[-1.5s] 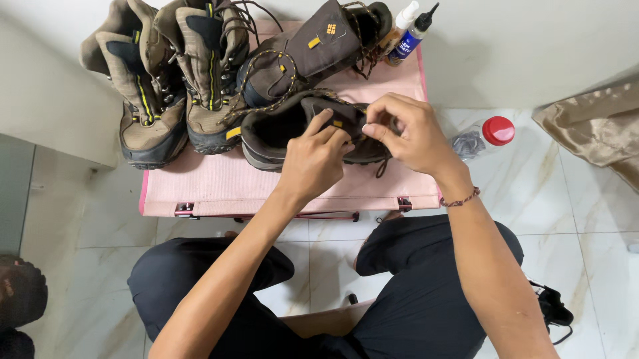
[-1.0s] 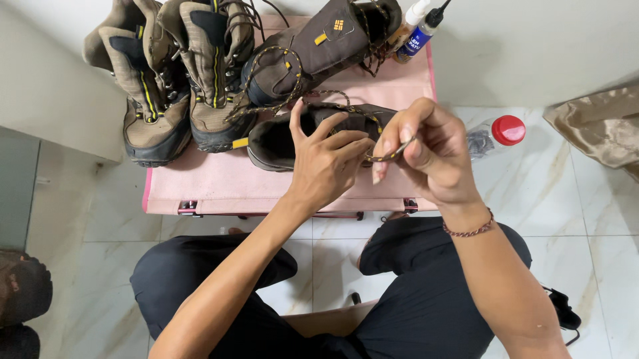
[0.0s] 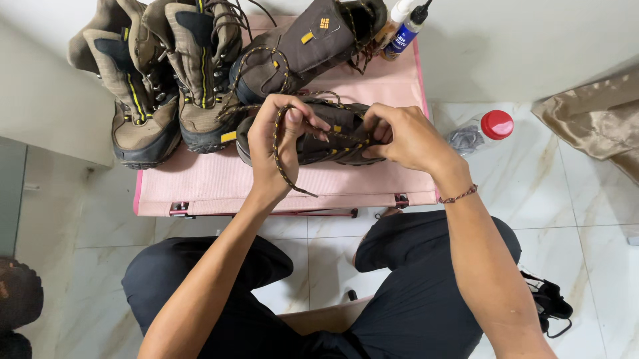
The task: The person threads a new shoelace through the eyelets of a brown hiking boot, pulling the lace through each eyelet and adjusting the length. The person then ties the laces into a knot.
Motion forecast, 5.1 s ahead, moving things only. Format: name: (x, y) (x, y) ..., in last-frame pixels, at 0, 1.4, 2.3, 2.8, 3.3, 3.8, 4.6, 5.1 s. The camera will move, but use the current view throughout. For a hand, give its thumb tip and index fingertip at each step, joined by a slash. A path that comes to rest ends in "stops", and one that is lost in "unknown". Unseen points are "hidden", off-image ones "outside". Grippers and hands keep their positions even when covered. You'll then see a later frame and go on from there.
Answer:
brown shoelace with yellow flecks: (329, 136) (298, 129) (318, 100) (309, 113) (297, 120) (308, 129) (306, 139) (319, 159)
left hand: (291, 106)/(308, 114) (242, 114)/(262, 111) (310, 122)/(300, 97) (238, 84)/(246, 96) (238, 85)/(232, 82) (220, 78)/(215, 84) (230, 74)/(244, 89) (291, 118)/(296, 134)
right hand: (368, 157)/(366, 131) (363, 117)/(354, 105) (344, 106)/(343, 88) (365, 104)/(361, 96) (345, 118)/(363, 138) (392, 129)/(386, 148) (351, 110)/(342, 103) (345, 147)/(333, 147)

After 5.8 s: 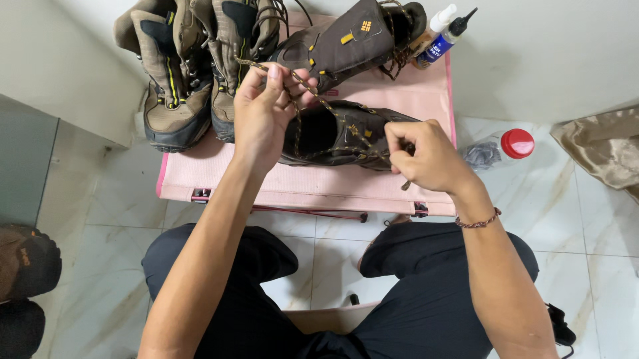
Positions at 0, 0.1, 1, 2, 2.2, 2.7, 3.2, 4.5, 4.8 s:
brown shoelace with yellow flecks: (334, 114) (327, 110) (357, 114) (356, 118) (354, 113) (349, 109) (314, 101) (289, 154) (313, 158)
left hand: (277, 69)/(285, 77) (276, 67)/(286, 76) (352, 118)/(352, 103) (351, 113)/(349, 120) (351, 118)/(353, 130) (346, 112)/(358, 124) (305, 76)/(320, 89) (255, 65)/(268, 81) (256, 66)/(268, 83)
right hand: (406, 156)/(407, 162) (410, 151)/(412, 153) (359, 126)/(343, 119) (359, 128)/(354, 111) (364, 132)/(356, 111) (363, 132)/(352, 106) (327, 169)/(351, 91) (326, 195)/(337, 155) (336, 159)/(341, 150)

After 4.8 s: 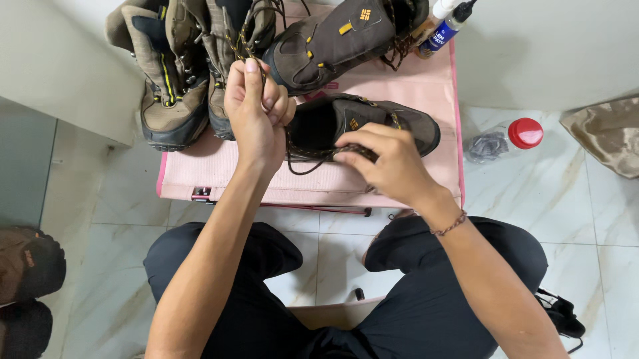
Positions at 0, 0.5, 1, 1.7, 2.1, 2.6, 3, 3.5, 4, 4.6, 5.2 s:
brown shoelace with yellow flecks: (312, 155) (321, 106) (330, 94) (352, 86) (352, 97) (331, 125) (332, 136) (350, 136) (376, 149) (368, 112) (361, 119)
left hand: (249, 61)/(263, 78) (182, 40)/(202, 54) (196, 34)/(214, 52) (233, 54)/(239, 62) (246, 58)/(254, 60) (394, 173)/(390, 148) (382, 154)/(386, 152) (370, 167)/(384, 173) (351, 149)/(362, 166) (357, 134)/(361, 134) (348, 120)/(348, 102)
right hand: (336, 155)/(340, 145) (397, 119)/(394, 103) (407, 95)/(400, 103) (462, 72)/(447, 60) (456, 68)/(438, 74) (401, 105)/(433, 35) (400, 170)/(391, 111) (398, 165)/(388, 106) (405, 146)/(400, 113) (375, 110)/(381, 105) (372, 115)/(364, 111)

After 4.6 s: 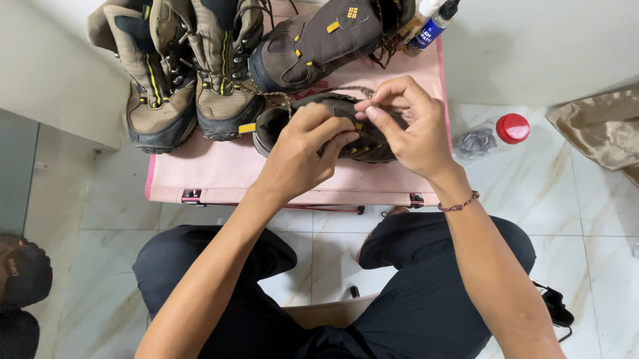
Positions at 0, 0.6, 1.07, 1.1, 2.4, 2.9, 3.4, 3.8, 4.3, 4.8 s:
brown shoelace with yellow flecks: (359, 110) (353, 117) (350, 110) (349, 108) (350, 76) (353, 83) (347, 100) (349, 100) (366, 88) (373, 100)
left hand: (349, 132)/(352, 132) (339, 118)/(339, 99) (326, 116)/(309, 115) (323, 119)/(301, 119) (248, 75)/(246, 97) (249, 84)/(244, 91) (243, 71)/(245, 59) (213, 64)/(221, 59) (238, 62)/(237, 53) (351, 121)/(344, 103)
right hand: (366, 108)/(372, 103) (364, 113)/(355, 109) (376, 97)/(373, 117) (381, 94)/(378, 115) (451, 61)/(454, 88) (464, 58)/(480, 92) (413, 83)/(410, 98) (416, 82)/(415, 87) (427, 72)/(420, 65) (399, 97)/(388, 82)

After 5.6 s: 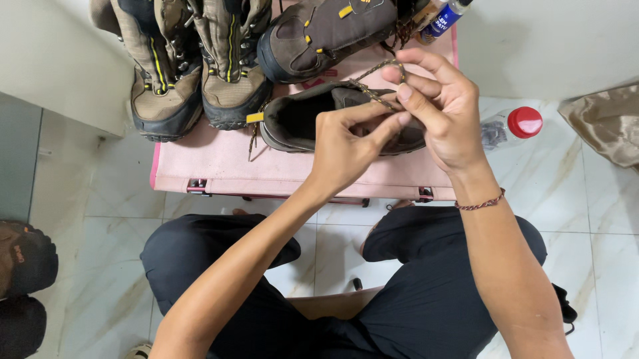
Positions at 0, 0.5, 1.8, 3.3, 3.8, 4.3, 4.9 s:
brown shoelace with yellow flecks: (375, 95) (376, 99) (359, 109) (353, 105) (369, 89) (368, 77) (366, 71)
left hand: (407, 116)/(404, 112) (382, 115)/(367, 128) (345, 82)/(343, 67) (298, 56)/(327, 69) (290, 61)/(301, 65) (271, 57)/(271, 53) (237, 39)/(237, 46)
right hand: (400, 89)/(401, 58) (410, 87)/(426, 49) (382, 115)/(388, 104) (389, 133)/(367, 121) (424, 84)/(421, 112) (444, 70)/(454, 100) (459, 70)/(490, 103)

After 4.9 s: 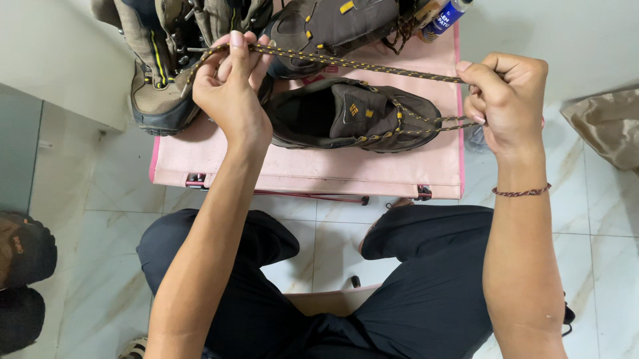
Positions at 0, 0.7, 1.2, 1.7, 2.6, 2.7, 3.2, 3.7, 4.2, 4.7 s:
brown shoelace with yellow flecks: (364, 67) (358, 67) (358, 68) (358, 81) (361, 92) (360, 93) (356, 63) (364, 55) (363, 59) (359, 64)
left hand: (234, 33)/(234, 40) (219, 26)/(192, 44) (202, 24)/(209, 25) (212, 20)/(208, 52) (241, 35)/(222, 52) (238, 36)/(224, 51) (194, 17)/(180, 35) (196, 12)/(199, 29) (198, 10)/(182, 27) (196, 13)/(169, 18)
right hand: (459, 67)/(489, 100) (459, 59)/(485, 97) (458, 58)/(474, 94) (454, 61)/(460, 89) (449, 65)/(452, 92) (450, 64)/(453, 92) (453, 60)/(461, 94) (493, 38)/(487, 79) (493, 32)/(486, 75) (491, 32)/(481, 74)

